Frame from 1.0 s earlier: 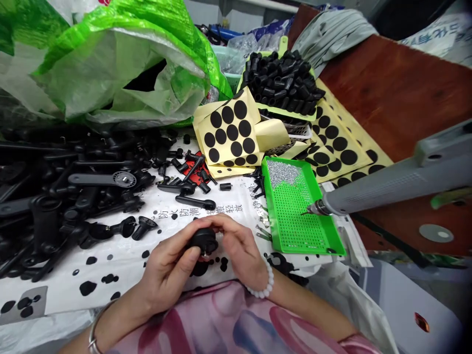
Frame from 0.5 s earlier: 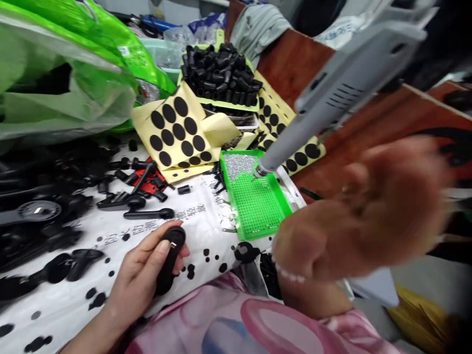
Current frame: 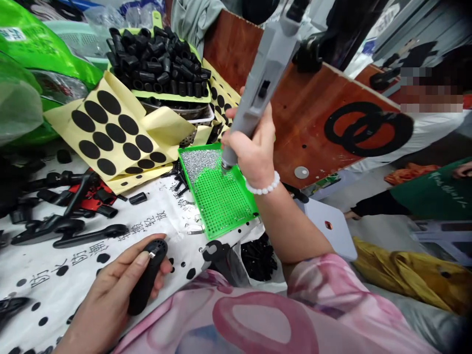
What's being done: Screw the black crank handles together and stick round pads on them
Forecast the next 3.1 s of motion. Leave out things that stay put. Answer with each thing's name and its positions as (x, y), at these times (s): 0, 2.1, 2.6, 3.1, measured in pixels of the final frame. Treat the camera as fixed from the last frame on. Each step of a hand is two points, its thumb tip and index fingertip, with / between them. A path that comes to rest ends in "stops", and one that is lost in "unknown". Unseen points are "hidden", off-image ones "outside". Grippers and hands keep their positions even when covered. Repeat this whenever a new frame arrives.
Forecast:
black crank handle: (147, 276) (156, 267) stops
grey electric screwdriver: (260, 84) hidden (245, 187) (299, 173)
left hand: (154, 249)/(160, 240) (169, 246)/(173, 237) (170, 249)/(173, 238) (166, 244)/(168, 237)

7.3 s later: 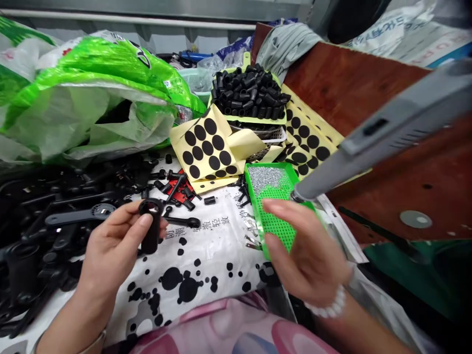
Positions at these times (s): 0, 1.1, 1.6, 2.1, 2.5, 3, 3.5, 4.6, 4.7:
black crank handle: (150, 225) (171, 327) (116, 291) (135, 297) (160, 267) (168, 267) (162, 266) (207, 265) (211, 263)
grey electric screwdriver: (387, 133) (387, 133) (387, 133) (387, 133) (387, 133) (387, 133) (387, 133) (316, 111) (328, 110)
black round-headed plastic joint: hidden (126, 262) (140, 231) (151, 262) (169, 251) (176, 254) (171, 259) (213, 243) (217, 242)
left hand: (153, 213)/(147, 205) (178, 335)/(196, 322) (123, 278)/(134, 257) (153, 272)/(170, 253) (165, 261)/(171, 240) (175, 267)/(179, 237) (171, 269)/(172, 245) (209, 244)/(217, 238) (211, 241)/(218, 236)
right hand: (272, 241)/(277, 213) (137, 259)/(119, 252) (145, 235)/(135, 226) (149, 299)/(140, 285) (171, 276)/(164, 245) (180, 260)/(176, 255) (183, 275)/(180, 244) (275, 143)/(262, 116) (287, 133)/(314, 84)

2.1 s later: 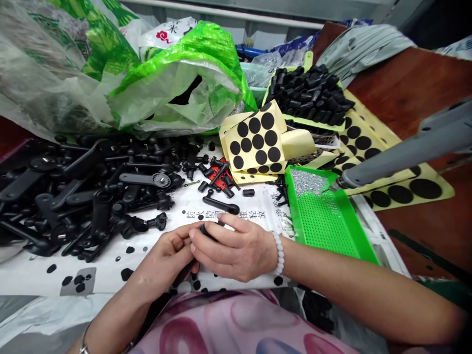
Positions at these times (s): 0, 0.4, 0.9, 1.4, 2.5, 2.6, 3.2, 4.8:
black crank handle: (190, 258) (206, 239) (216, 240) (216, 238) (250, 248) (253, 247) (257, 250) (249, 251)
grey electric screwdriver: (409, 150) (409, 150) (409, 150) (409, 150) (452, 119) (465, 122) outside outside
black round-headed plastic joint: (206, 231) (214, 227) (224, 231) (223, 233) (256, 230) (258, 230) (264, 235) (258, 235)
left hand: (206, 240)/(213, 229) (215, 234)/(213, 218) (221, 243)/(221, 218) (220, 242)/(219, 222) (255, 230)/(258, 227) (256, 228)/(258, 226) (266, 237)/(269, 241) (265, 242)/(256, 239)
right hand: (206, 261)/(196, 248) (226, 247)/(223, 218) (230, 236)/(229, 231) (238, 250)/(237, 221) (356, 143)/(351, 114) (372, 135)/(430, 87) (447, 234)/(417, 215) (414, 250)/(403, 224)

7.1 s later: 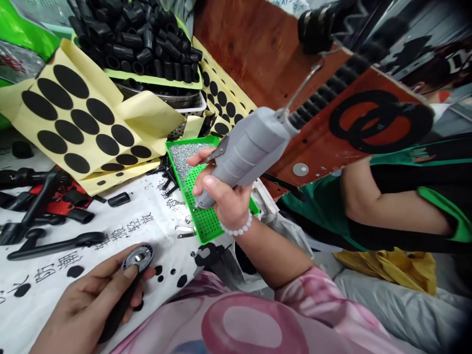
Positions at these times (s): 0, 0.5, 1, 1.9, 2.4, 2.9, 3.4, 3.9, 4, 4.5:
black crank handle: hidden hidden (126, 291) (112, 312) (123, 305) (127, 273) (124, 278) (120, 260) stops
grey electric screwdriver: (243, 154) (255, 145) (329, 125) (225, 180) (226, 185) (225, 209) (223, 191) (228, 199) stops
black round-headed plastic joint: hidden hidden (139, 259) hidden hidden (136, 247) (132, 249) (132, 243) stops
small metal screwdriver bit: hidden hidden (197, 209) hidden hidden hidden hidden hidden hidden (29, 297)
right hand: (204, 177)/(202, 182) (209, 169)/(210, 153) (255, 159)/(244, 134) unknown

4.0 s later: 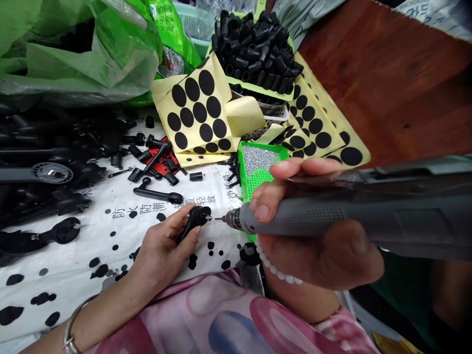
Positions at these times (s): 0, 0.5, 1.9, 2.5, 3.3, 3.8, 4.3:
black crank handle: (192, 222) (192, 224) (196, 240) (249, 263) (254, 273) (259, 269) (244, 253)
grey electric screwdriver: (354, 209) (354, 209) (468, 70) stops
black round-headed plastic joint: (202, 213) (203, 216) (217, 214) (260, 246) (258, 256) (261, 258) (251, 240)
small metal screwdriver bit: (218, 218) (218, 218) hidden (273, 257) (269, 267) hidden hidden
left hand: (203, 229)/(196, 206) (202, 230)/(196, 208) (214, 221)/(212, 228) (249, 262)/(249, 222) (245, 267)/(254, 238) (244, 267)/(256, 242) (251, 255)/(243, 221)

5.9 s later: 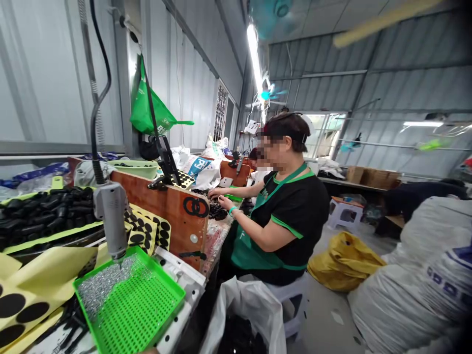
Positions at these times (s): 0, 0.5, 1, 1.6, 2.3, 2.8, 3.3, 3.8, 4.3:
grey electric screwdriver: (112, 218) (112, 218) (112, 218) (112, 218) (112, 218) (112, 218) (115, 212) (116, 224) (126, 223)

